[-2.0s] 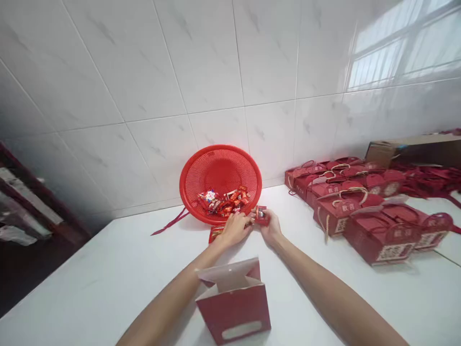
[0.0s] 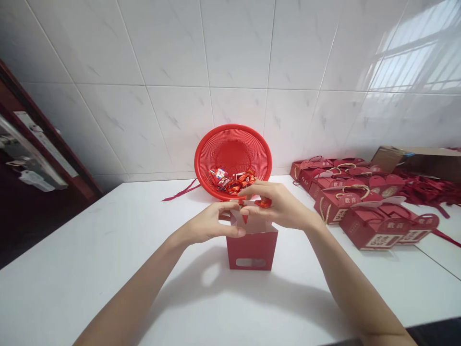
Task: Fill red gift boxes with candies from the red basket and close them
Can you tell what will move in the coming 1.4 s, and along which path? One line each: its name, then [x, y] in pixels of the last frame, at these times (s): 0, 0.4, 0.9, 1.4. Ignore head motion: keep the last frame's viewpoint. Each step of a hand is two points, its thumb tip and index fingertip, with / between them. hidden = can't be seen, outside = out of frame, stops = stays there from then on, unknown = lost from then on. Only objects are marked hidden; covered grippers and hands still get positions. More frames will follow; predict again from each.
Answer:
red gift box with oval window: [251, 244] [252, 245] [249, 233] [274, 272]
handful of red wrapped candies: [252, 205] [253, 262] [251, 251] [277, 292]
left hand: [245, 231]/[252, 222] [246, 229]/[254, 217] [243, 206]/[247, 206] [263, 233]/[262, 219]
right hand: [242, 210]/[240, 204] [237, 207]/[235, 200] [271, 183]/[267, 169] [285, 232]/[275, 223]

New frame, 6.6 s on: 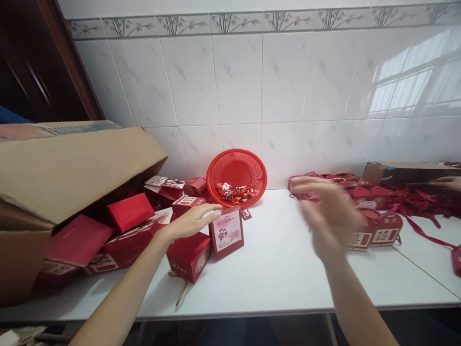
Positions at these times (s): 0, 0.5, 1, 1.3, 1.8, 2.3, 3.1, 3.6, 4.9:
red gift box with pink picture: [227, 233] [226, 231] [249, 217] [247, 218] [251, 219] [245, 224] [260, 220] [255, 222] [244, 231]
small red box with rope handle: [189, 257] [191, 255] [201, 232] [196, 220] stops
left hand: [222, 215]/[225, 208] [211, 248]/[216, 220] [213, 218]/[217, 220] [234, 213]/[232, 204] [252, 202]/[250, 198] [253, 200]/[247, 207] [228, 226]/[229, 222] [233, 222]/[238, 216] [239, 212]/[243, 211]

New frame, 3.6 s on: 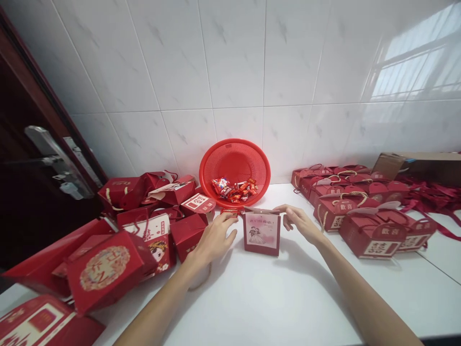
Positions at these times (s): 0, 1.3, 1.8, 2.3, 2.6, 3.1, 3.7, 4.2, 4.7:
red gift box with pink picture: [261, 232] [248, 243] stops
gold and red candy packet: [233, 213] [233, 213] [233, 213] [233, 213] [233, 213] [233, 213] [246, 214] stops
left hand: [233, 229]/[239, 222] [241, 218]/[245, 215] [234, 216]/[237, 210] [248, 212]/[247, 212] [244, 201]/[245, 211] [244, 203]/[244, 200] [243, 220]/[251, 215] [229, 198]/[230, 191] [227, 198]/[229, 192]
right hand: [285, 208]/[272, 214] [248, 213]/[253, 209] [251, 210]/[251, 206] [257, 202]/[257, 202] [256, 207]/[256, 204] [251, 204]/[253, 206] [266, 209]/[264, 205] stops

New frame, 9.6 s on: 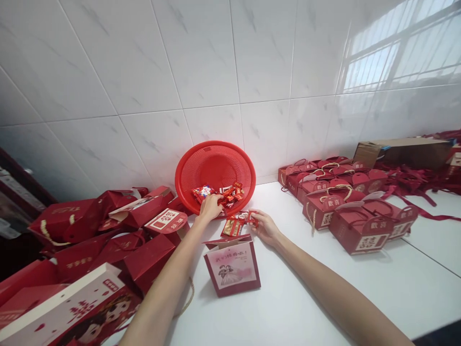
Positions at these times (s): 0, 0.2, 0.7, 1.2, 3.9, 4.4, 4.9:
red box with round gold emblem: hidden hidden hidden hidden outside outside [112, 222]
bunch of red and white candies: [246, 217] [245, 218] [248, 218] [251, 217] hidden [258, 220] [257, 220]
left hand: [220, 205]/[226, 200] [229, 207]/[233, 202] [233, 198]/[234, 196] [227, 189]/[231, 189] outside outside [94, 256]/[82, 203]

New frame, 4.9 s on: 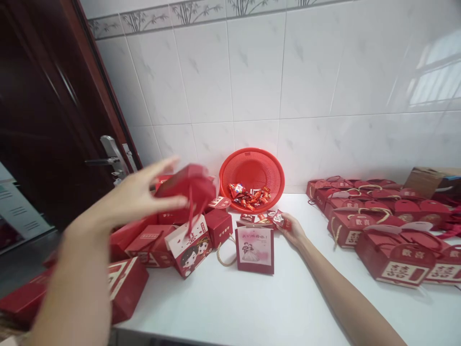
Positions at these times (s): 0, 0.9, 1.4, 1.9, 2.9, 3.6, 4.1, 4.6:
red box with round gold emblem: [189, 189] [220, 176] stops
bunch of red and white candies: [279, 220] [282, 216] [287, 216] [291, 215] [285, 216] [281, 216] stops
gold and red candy packet: hidden [263, 222] [275, 222] [262, 187] stops
left hand: [188, 200]/[181, 174] [261, 217]/[262, 214] [272, 229]/[278, 218] [273, 217]/[276, 217] [260, 202]/[268, 198] [250, 222]/[252, 220] [247, 201]/[246, 199] [247, 197]/[245, 195]
right hand: [279, 215]/[282, 213] [282, 212]/[284, 210] [287, 209]/[290, 209] [290, 209]/[293, 209] [285, 210]/[288, 210] [283, 213]/[285, 209] stops

